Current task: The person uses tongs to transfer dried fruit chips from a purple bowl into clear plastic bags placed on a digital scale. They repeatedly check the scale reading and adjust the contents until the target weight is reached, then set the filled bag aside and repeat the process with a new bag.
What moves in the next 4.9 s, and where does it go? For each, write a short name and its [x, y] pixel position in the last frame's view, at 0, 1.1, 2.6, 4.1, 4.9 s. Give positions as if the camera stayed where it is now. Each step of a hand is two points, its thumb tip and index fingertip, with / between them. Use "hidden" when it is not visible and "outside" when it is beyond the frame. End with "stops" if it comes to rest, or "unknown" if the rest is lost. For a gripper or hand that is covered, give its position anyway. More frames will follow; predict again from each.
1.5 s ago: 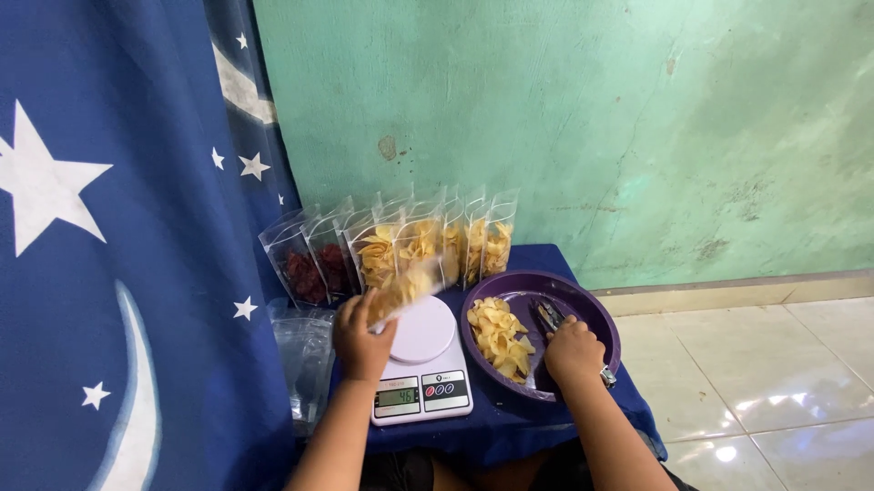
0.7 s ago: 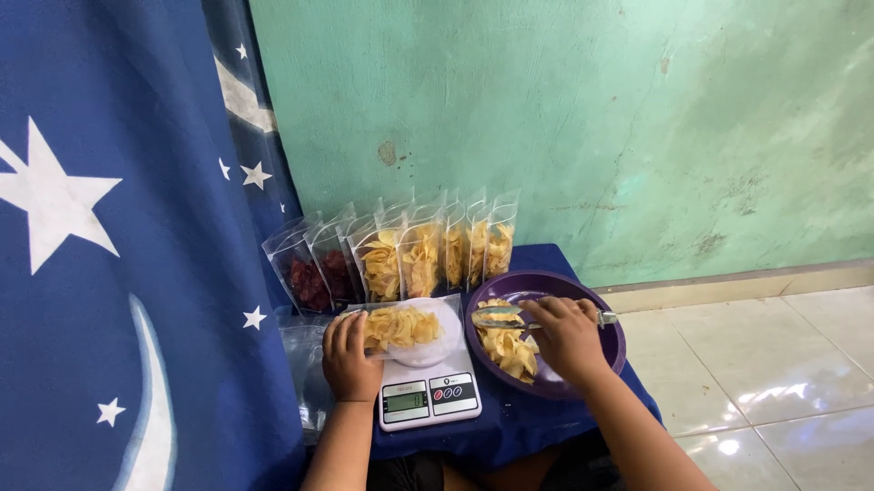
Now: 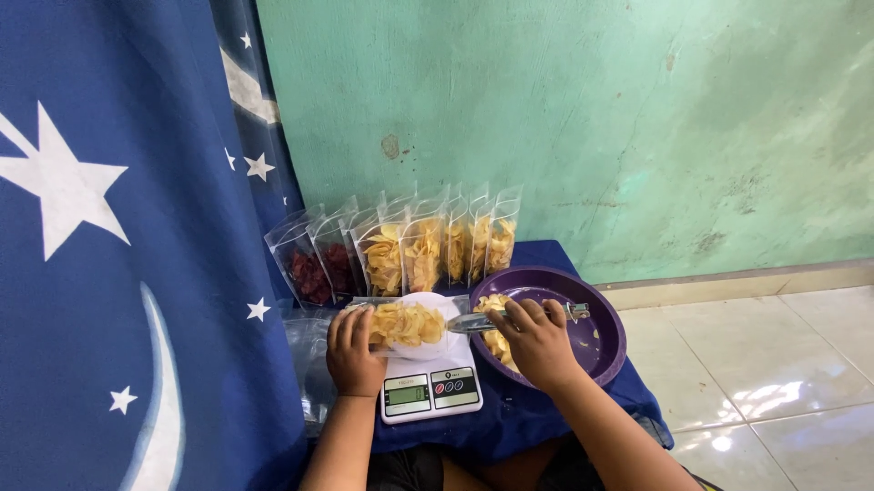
metal tongs: [512, 316] [518, 316] [515, 319] [548, 309] [568, 325]
clear plastic bag filled with chips: [406, 325] [406, 326] [407, 326] [402, 322] [395, 307]
right hand: [508, 328]/[491, 314] [516, 325]/[498, 316] [511, 328]/[491, 316] [547, 314]/[530, 303] [559, 331]/[580, 318]

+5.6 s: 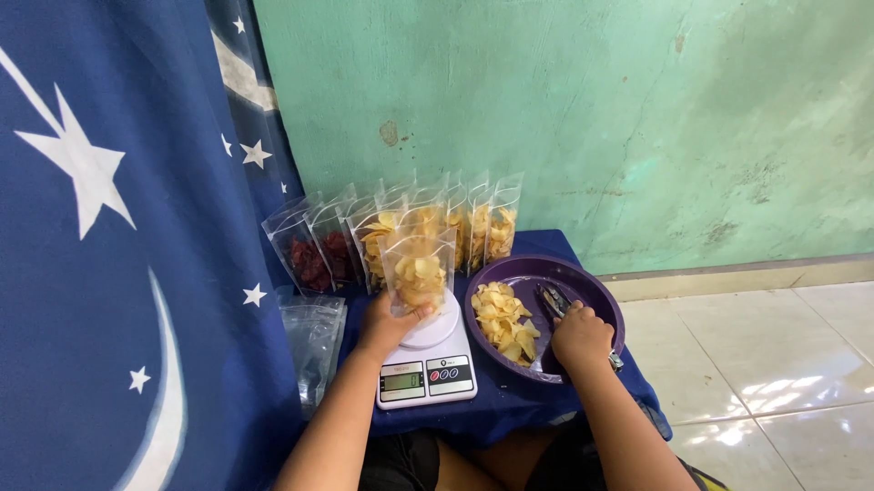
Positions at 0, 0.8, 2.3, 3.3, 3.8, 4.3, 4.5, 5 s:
clear plastic bag filled with chips: [419, 273] [421, 279] [454, 244] [538, 213] stops
left hand: [438, 311]/[412, 298] [346, 306]/[361, 306] [436, 260]/[433, 257] [521, 232]/[525, 240] [520, 236]/[517, 245] [465, 272]/[457, 279] [384, 293]/[366, 280] [360, 340]/[310, 304]
right hand: [556, 319]/[579, 312] [555, 319]/[579, 314] [557, 320]/[580, 306] [552, 325]/[573, 304] [555, 326]/[576, 307] [555, 323]/[578, 305] [565, 322]/[588, 309] [568, 326]/[604, 311]

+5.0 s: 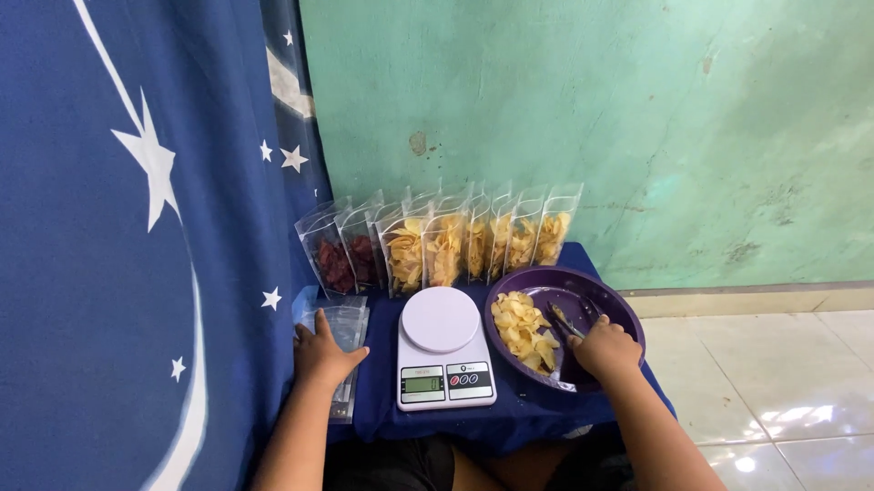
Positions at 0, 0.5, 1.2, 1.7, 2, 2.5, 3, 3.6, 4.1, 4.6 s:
metal tongs: [580, 325] [567, 336] [589, 344] [589, 344] [589, 344] [589, 344] [589, 344] [589, 344] [589, 344] [561, 334]
clear plastic zip bag: [341, 341] [347, 311] [482, 316] [437, 321] [437, 340] [424, 329] [418, 328] [418, 329] [384, 327] [391, 329]
left hand: [367, 348]/[317, 311] [368, 345]/[331, 300] [458, 391]/[408, 315] [380, 330]/[378, 323] [369, 336]/[370, 331] [351, 333]/[349, 327] [459, 378]/[442, 295] [462, 348]/[457, 305] [420, 340]/[401, 296] [424, 339]/[410, 312]
right hand: [572, 335]/[606, 320] [555, 337]/[586, 304] [505, 323]/[499, 324] [523, 314]/[493, 324] [493, 347]/[483, 332] [490, 334]/[475, 322] [471, 327]/[457, 321] [458, 351]/[453, 321] [507, 317]/[507, 302] [554, 348]/[575, 312]

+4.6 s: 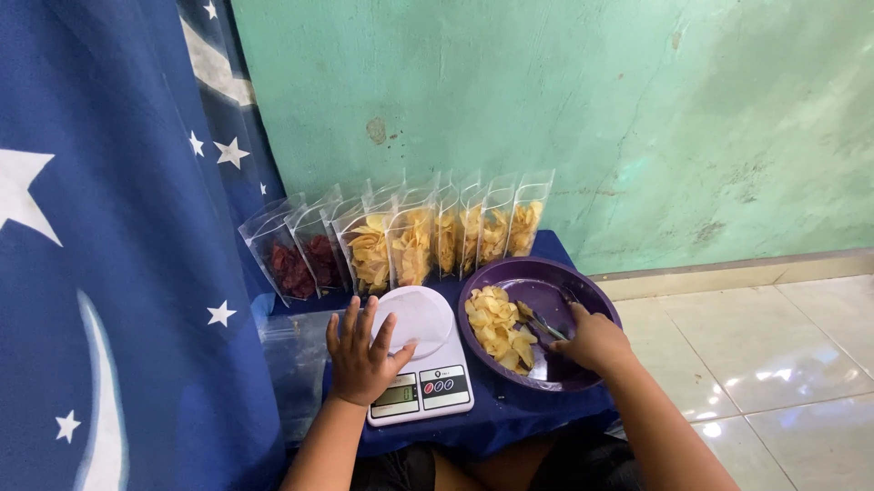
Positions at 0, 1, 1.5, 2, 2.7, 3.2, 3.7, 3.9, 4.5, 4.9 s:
metal tongs: [557, 331] [595, 347] [580, 315] [495, 326] [589, 325] [578, 333] [583, 324] [562, 320] [498, 325] [481, 318]
right hand: [550, 346]/[572, 307] [596, 357]/[587, 347] [580, 329]/[574, 306] [501, 336]/[492, 311] [594, 341]/[584, 312] [588, 352]/[572, 324] [586, 336]/[579, 312] [564, 338]/[562, 311] [500, 340]/[497, 315] [489, 336]/[483, 304]

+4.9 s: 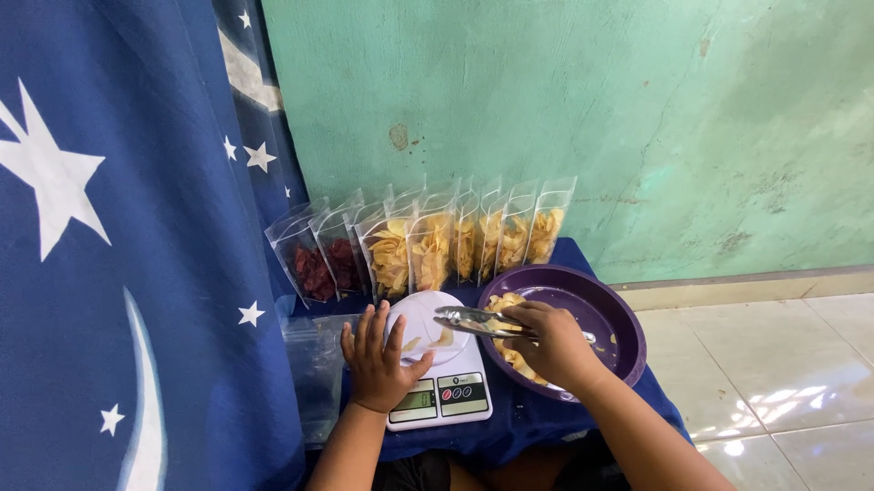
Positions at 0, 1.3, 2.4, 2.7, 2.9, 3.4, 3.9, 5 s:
metal tongs: [503, 325] [573, 327] [571, 323] [571, 322] [569, 322] [574, 321] [597, 315] [586, 321]
clear plastic zip bag: [389, 337] [400, 299] [417, 290] [404, 288] [381, 313] [387, 329] stops
left hand: [432, 349]/[402, 319] [428, 303]/[357, 256] [454, 303]/[369, 263] [427, 306]/[386, 270] [413, 322]/[391, 292] [412, 332]/[398, 308] stops
right hand: [508, 343]/[502, 310] [578, 334]/[583, 314] [571, 337]/[585, 316] [571, 336]/[585, 314] [572, 337]/[584, 315] [573, 337]/[586, 310] [609, 320]/[590, 310] [595, 325]/[579, 314]

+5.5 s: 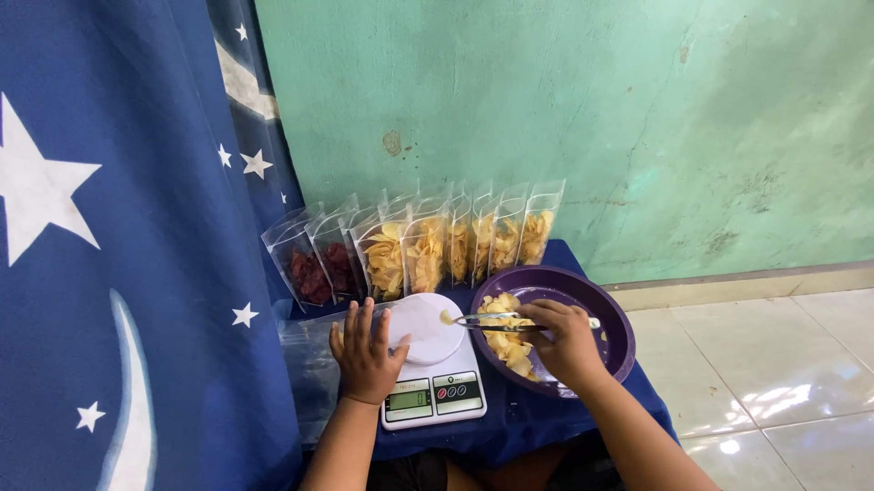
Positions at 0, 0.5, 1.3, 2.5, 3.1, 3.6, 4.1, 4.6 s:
metal tongs: [522, 322] [560, 304] [597, 318] [554, 308] [586, 316] [582, 320] [530, 328] [521, 314]
clear plastic zip bag: [384, 330] [377, 325] [381, 331] [361, 318] [386, 333] stops
left hand: [408, 333]/[388, 311] [397, 331]/[359, 313] [409, 330]/[381, 310] [393, 328]/[331, 315] [415, 337]/[385, 315] stops
right hand: [519, 336]/[515, 311] [564, 321]/[551, 292] [601, 327]/[591, 310] [556, 330]/[552, 293] [597, 323]/[580, 310] [581, 331]/[578, 308] [526, 344]/[527, 316] [524, 334]/[520, 304]

